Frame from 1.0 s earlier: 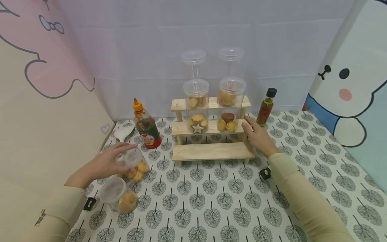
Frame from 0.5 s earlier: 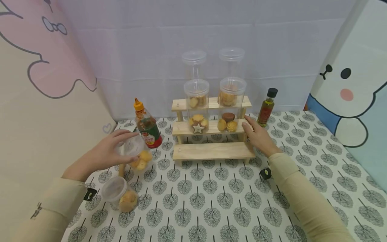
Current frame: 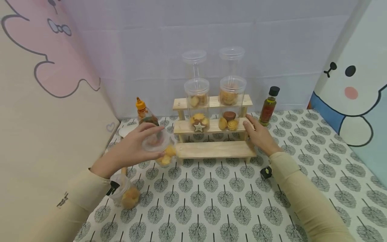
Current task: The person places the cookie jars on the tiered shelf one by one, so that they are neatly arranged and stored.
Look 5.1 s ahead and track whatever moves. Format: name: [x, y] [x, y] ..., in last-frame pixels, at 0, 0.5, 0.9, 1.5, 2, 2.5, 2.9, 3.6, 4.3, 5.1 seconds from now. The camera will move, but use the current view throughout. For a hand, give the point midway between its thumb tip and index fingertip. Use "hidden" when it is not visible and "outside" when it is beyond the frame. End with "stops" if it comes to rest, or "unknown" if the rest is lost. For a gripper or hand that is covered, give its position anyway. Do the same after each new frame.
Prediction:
clear jar of yellow cookies: [161, 149] [194, 146] [202, 146] [202, 144] [201, 144] [201, 145] [201, 145] [200, 142] stops
left hand: [164, 141] [196, 139] [205, 141] [206, 140] [206, 139] [206, 139] [201, 140] [146, 163] [123, 184] [125, 187]

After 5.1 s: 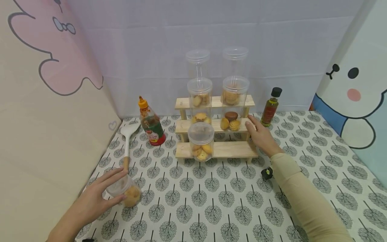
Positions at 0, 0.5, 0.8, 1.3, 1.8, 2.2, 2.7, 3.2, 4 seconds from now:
clear jar of round golden pastries: [126, 191] [126, 191] [128, 190] [142, 181] [175, 168] [210, 164] [238, 148] [238, 143] [238, 142]
left hand: [127, 185] [127, 184] [130, 184] [144, 175] [178, 164] [213, 160] [244, 142] [245, 135] [246, 135]

